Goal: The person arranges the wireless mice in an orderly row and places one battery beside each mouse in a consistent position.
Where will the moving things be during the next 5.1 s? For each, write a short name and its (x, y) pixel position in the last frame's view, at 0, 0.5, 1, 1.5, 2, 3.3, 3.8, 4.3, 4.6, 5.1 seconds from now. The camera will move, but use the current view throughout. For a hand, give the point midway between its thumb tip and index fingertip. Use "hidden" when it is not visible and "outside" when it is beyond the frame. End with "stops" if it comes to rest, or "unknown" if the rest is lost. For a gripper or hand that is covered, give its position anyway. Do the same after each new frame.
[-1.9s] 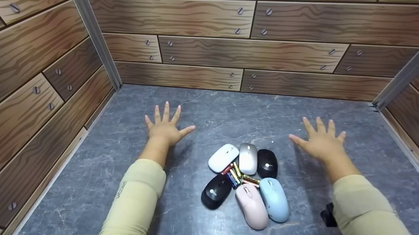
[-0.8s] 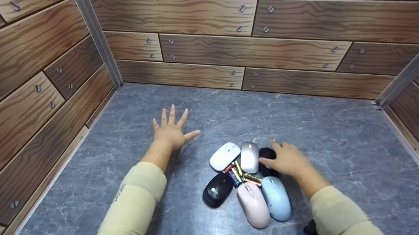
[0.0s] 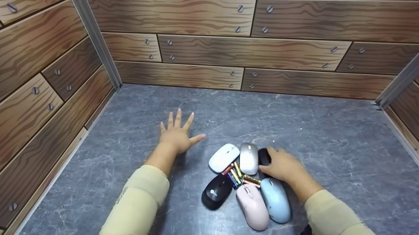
black wireless mouse: (264, 159) (265, 158) (265, 158) (265, 153) (278, 132) (285, 129) (285, 131) (289, 134) stops
left hand: (206, 127) (224, 130) (249, 149) (254, 149) (251, 138) (246, 134) (241, 131) (233, 134) (233, 136) (234, 141)
right hand: (268, 158) (268, 157) (267, 158) (270, 153) (282, 134) (288, 130) (287, 126) (273, 138) (266, 143) (252, 153)

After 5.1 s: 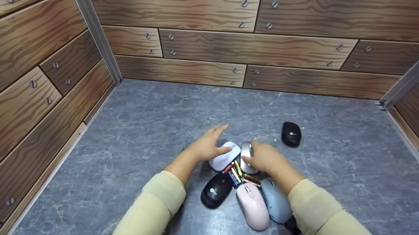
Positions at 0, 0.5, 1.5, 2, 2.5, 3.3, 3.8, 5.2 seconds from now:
silver wireless mouse: (247, 157) (247, 153) (251, 141) (252, 126) (251, 125) (248, 126) (251, 127) (252, 127)
left hand: (235, 139) (235, 142) (236, 137) (237, 133) (234, 132) (233, 132) (230, 130) (235, 144)
right hand: (253, 151) (251, 154) (257, 141) (258, 126) (258, 125) (254, 125) (257, 123) (266, 139)

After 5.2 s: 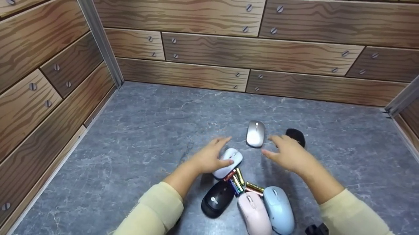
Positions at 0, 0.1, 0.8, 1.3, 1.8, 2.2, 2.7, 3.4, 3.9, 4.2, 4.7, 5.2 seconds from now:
white wireless mouse: (228, 162) (228, 162) (231, 160) (231, 160) (229, 157) (228, 157) (226, 143) (221, 126) stops
left hand: (238, 151) (239, 153) (238, 160) (235, 161) (228, 164) (227, 164) (227, 153) (225, 137) (226, 135) (225, 132) stops
right hand: (269, 146) (269, 148) (270, 149) (271, 150) (271, 151) (270, 150) (267, 141) (259, 131) (259, 131) (260, 132) (262, 134) (265, 134)

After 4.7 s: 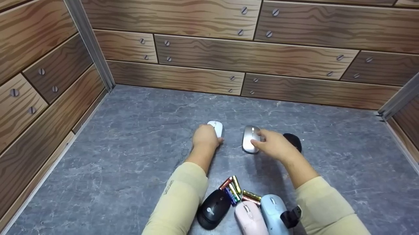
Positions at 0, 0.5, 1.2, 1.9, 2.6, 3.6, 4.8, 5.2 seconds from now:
black wireless mouse: (213, 209) (213, 209) (213, 209) (213, 209) (226, 207) (219, 173) (213, 161) (213, 161)
left hand: (222, 139) (219, 138) (219, 145) (227, 189) (228, 208) (224, 176) (218, 164) (217, 162)
right hand: (258, 140) (261, 140) (263, 150) (257, 159) (254, 162) (253, 157) (245, 157) (241, 161)

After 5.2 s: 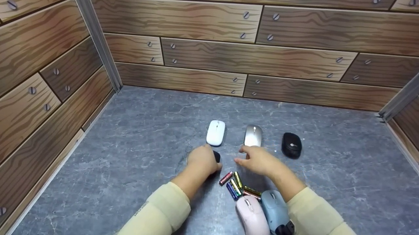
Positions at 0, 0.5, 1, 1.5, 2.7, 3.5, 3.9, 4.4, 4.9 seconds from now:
black wireless mouse: (215, 158) (217, 160) (209, 165) stops
pink wireless mouse: (253, 217) (253, 217) (253, 217) (258, 228) (245, 221) (247, 219) (252, 187) (253, 168) (256, 169)
left hand: (220, 159) (224, 158) (243, 179) (265, 203) (248, 225) (246, 220) (259, 187) (261, 161) (263, 161)
right hand: (242, 158) (247, 159) (253, 162) (256, 163) (257, 162) (261, 159) (267, 151) (275, 145) (276, 147)

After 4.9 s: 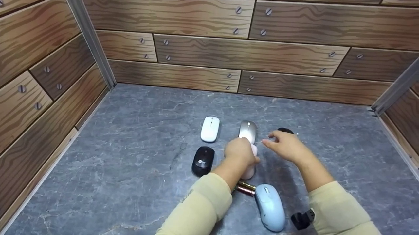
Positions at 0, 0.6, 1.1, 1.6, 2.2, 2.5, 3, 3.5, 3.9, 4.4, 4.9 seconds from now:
red battery: (245, 191) (245, 191) (245, 191) (245, 191) hidden hidden hidden hidden hidden (236, 203) (229, 201)
left hand: (257, 156) (255, 163) (256, 163) (253, 161) (248, 228) (244, 230) (237, 216) (241, 200) (240, 197) (239, 195) (234, 172)
right hand: (270, 142) (268, 142) (268, 143) (270, 144) (271, 146) (271, 147) (270, 149) (269, 150) (268, 150) (269, 151) (265, 157)

